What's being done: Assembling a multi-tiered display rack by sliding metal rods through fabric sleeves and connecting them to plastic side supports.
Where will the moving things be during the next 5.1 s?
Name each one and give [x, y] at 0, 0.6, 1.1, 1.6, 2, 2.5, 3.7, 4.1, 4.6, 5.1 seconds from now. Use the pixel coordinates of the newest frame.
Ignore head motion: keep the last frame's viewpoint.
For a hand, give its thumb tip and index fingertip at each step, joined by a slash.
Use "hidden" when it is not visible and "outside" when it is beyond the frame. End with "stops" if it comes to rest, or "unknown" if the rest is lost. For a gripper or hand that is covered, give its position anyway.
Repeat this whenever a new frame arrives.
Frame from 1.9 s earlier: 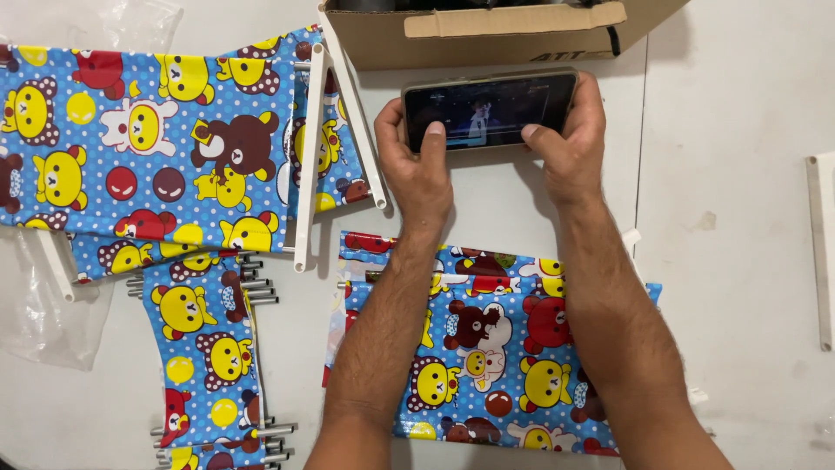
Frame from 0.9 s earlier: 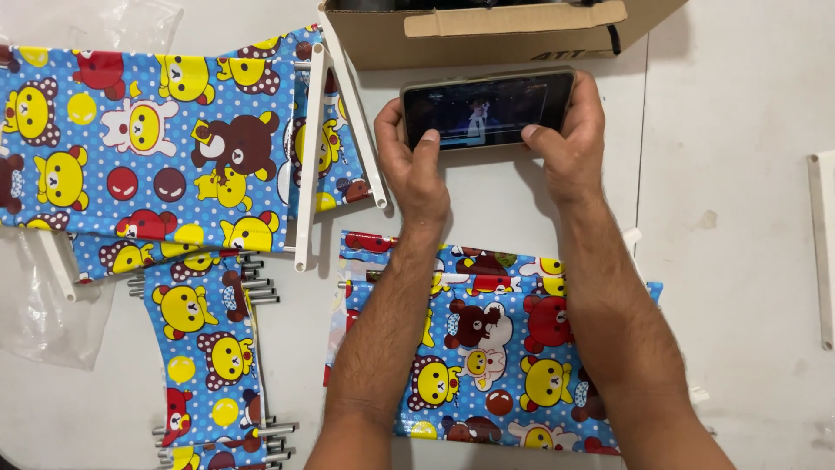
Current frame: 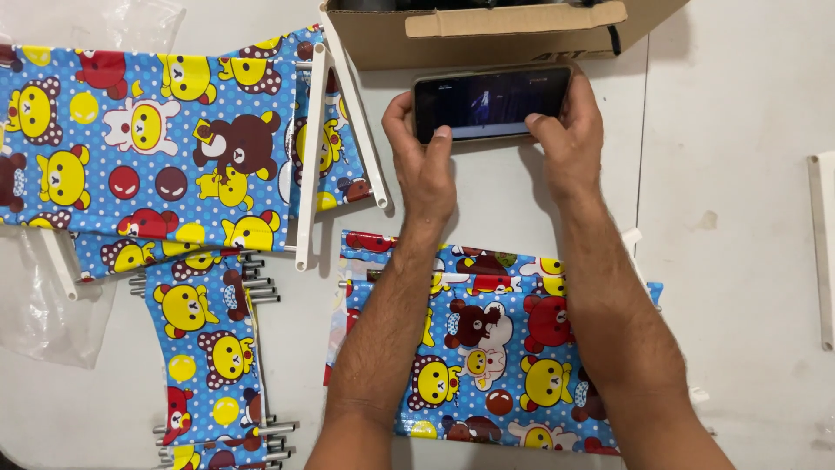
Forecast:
black smartphone: [491, 104] [490, 102] [485, 104] [480, 106] [485, 101] [495, 74] [493, 75] [492, 74] [482, 87] [482, 87]
left hand: [443, 131]/[416, 97] [443, 124]/[411, 99] [440, 124]/[403, 104] [440, 122]/[399, 104] [440, 137]/[404, 98] [462, 142]/[402, 71] [470, 138]/[446, 88] [470, 135]/[441, 82] [464, 143]/[450, 111] outside
right hand: [534, 119]/[541, 83] [538, 120]/[556, 66] [533, 124]/[549, 64] [529, 127]/[542, 66] [531, 128]/[552, 62] [548, 127]/[576, 60] [542, 128]/[566, 61] [540, 129]/[567, 60] [598, 105]/[626, 94] outside

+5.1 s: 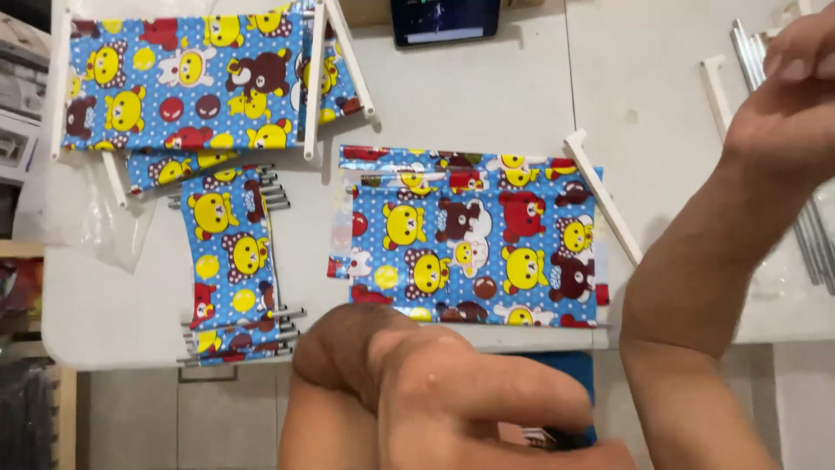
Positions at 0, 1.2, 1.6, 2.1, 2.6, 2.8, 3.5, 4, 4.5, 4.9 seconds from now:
blue bear-print fabric panel with rods: [472, 251] [461, 247] [471, 268] [450, 273] [446, 263] [456, 239] [449, 245] [446, 260] [440, 269] [446, 262]
white plastic side support: [605, 202] [646, 291] [612, 282] [603, 291] [601, 274] [602, 223] [590, 232] [594, 229] [586, 230] [584, 229]
left hand: [482, 416]/outside [552, 210]/[556, 202] [559, 256]/[553, 251] [554, 264]/[545, 257] [554, 240]/[548, 241] [543, 187]/[545, 178] [594, 329]/[584, 319] [607, 342]/[614, 326] [609, 346]/[609, 331] [600, 350]/[598, 346]
right hand: outside/[822, 86] [690, 299]/[662, 286] [652, 284]/[644, 249] [633, 300]/[642, 249] [604, 295]/[640, 231] [597, 315]/[638, 235] [604, 300]/[612, 252] [626, 303]/[629, 258] [619, 306]/[619, 265] [612, 315]/[619, 279]

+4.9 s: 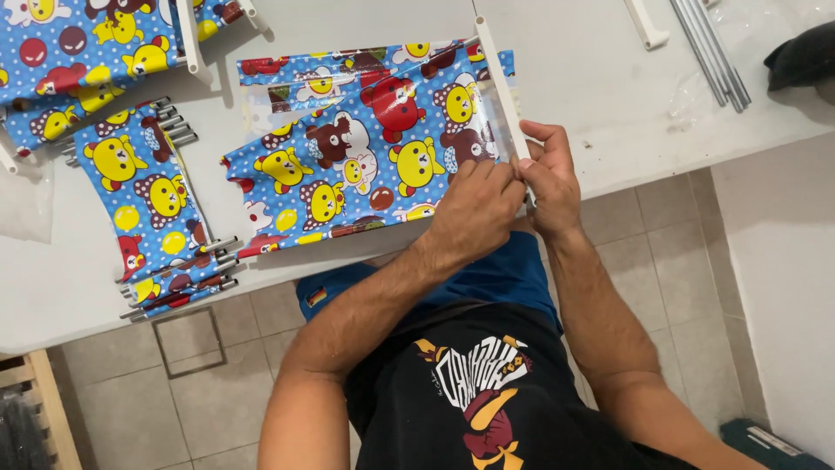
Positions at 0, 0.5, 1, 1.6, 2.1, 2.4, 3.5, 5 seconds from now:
blue bear-print fabric panel with rods: [368, 162] [366, 161] [370, 159] [342, 116] [476, 67] [478, 30] [408, 141] [389, 158]
white plastic side support: [505, 111] [507, 121] [515, 130] [521, 136] [425, 161] [418, 160] [266, 165] [241, 161]
white plastic side support: [639, 17] [639, 17] [639, 17] [639, 17] [639, 17] [639, 17] outside [577, 120]
left hand: [514, 195]/[513, 194] [501, 198]/[507, 188] [499, 208]/[498, 209] [420, 209]/[415, 187] [375, 166]/[371, 155] [357, 154]/[358, 146] [424, 208]/[436, 192] [495, 75]/[496, 67]
right hand: [522, 162]/[523, 127] [516, 173]/[529, 128] [512, 169]/[518, 125] [501, 201]/[516, 150] [535, 81]/[540, 36] [514, 97]/[510, 92] [645, 8]/outside [573, 102]/[575, 62]

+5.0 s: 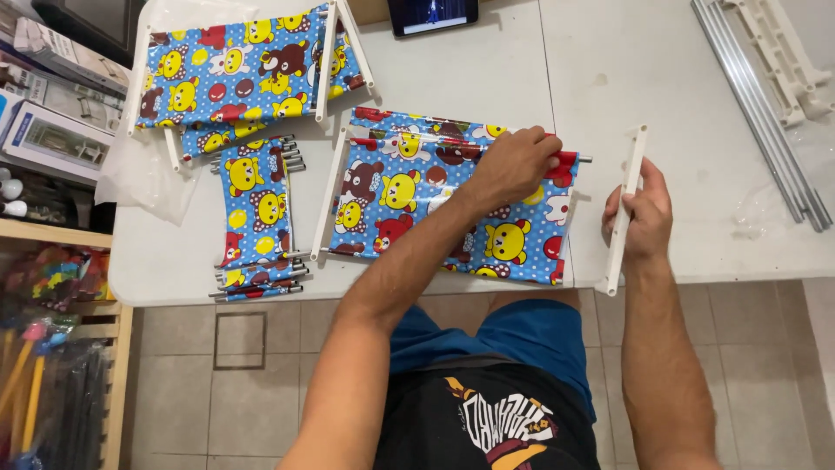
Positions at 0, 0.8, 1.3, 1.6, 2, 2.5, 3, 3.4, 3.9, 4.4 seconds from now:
blue bear-print fabric panel with rods: [450, 211] [449, 209] [450, 211] [463, 202] [471, 202] [477, 203] [479, 202] [476, 204] [474, 191] [449, 201]
white plastic side support: [331, 192] [327, 197] [329, 208] [350, 204] [363, 200] [369, 204] [375, 202] [371, 194] [371, 193] [328, 212]
white plastic side support: [625, 209] [599, 229] [587, 225] [594, 208] [596, 206] [609, 199] [617, 196] [614, 195] [605, 182] [582, 183]
left hand: [556, 159]/[558, 153] [558, 154]/[559, 154] [557, 155]/[555, 150] [559, 137]/[558, 133] [569, 290]/[564, 277] [565, 266]/[565, 258] [569, 256]/[562, 260] [580, 263]/[566, 258] [594, 259]/[593, 249] [574, 246]/[583, 237]
right hand: [626, 193]/[633, 160] [598, 189]/[603, 150] [581, 189]/[598, 146] [575, 201]/[620, 146] [572, 251]/[587, 226] [573, 257]/[595, 219] [581, 255]/[602, 219] [588, 261]/[615, 220] [597, 241]/[608, 218] [590, 231]/[603, 211]

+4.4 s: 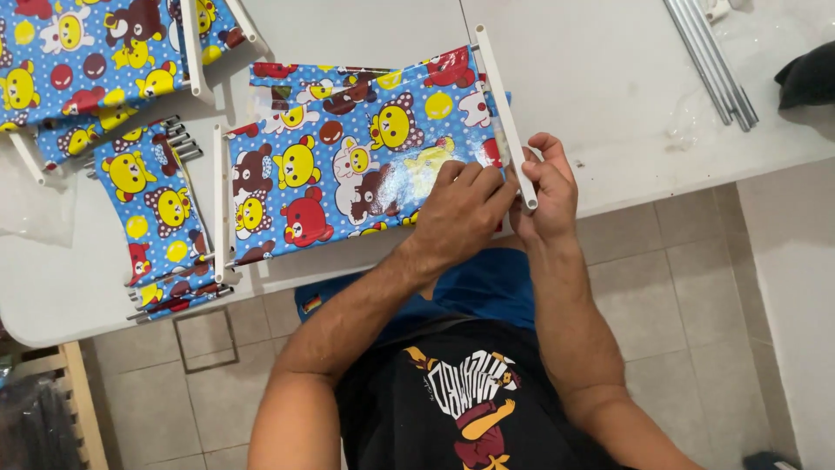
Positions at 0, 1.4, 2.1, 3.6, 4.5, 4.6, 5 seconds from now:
blue bear-print fabric panel with rods: [364, 162] [358, 170] [360, 174] [404, 192] [392, 237] [391, 246] [372, 268]
white plastic side support: [219, 204] [216, 219] [219, 224] [240, 221] [204, 270] [199, 282] [189, 308]
white plastic side support: [505, 116] [501, 118] [499, 120] [543, 141] [549, 201] [550, 216] [522, 255]
left hand: [506, 191]/[514, 178] [502, 195]/[508, 187] [506, 197]/[515, 195] [253, 256]/[279, 245] [158, 235]/[134, 173] [143, 251]/[176, 209] [117, 258]/[163, 243]
right hand: [523, 169]/[534, 144] [525, 168]/[544, 153] [520, 168]/[543, 154] [555, 160]/[550, 151] [610, 130]/[644, 54] [621, 147]/[629, 72] [599, 145]/[595, 142]

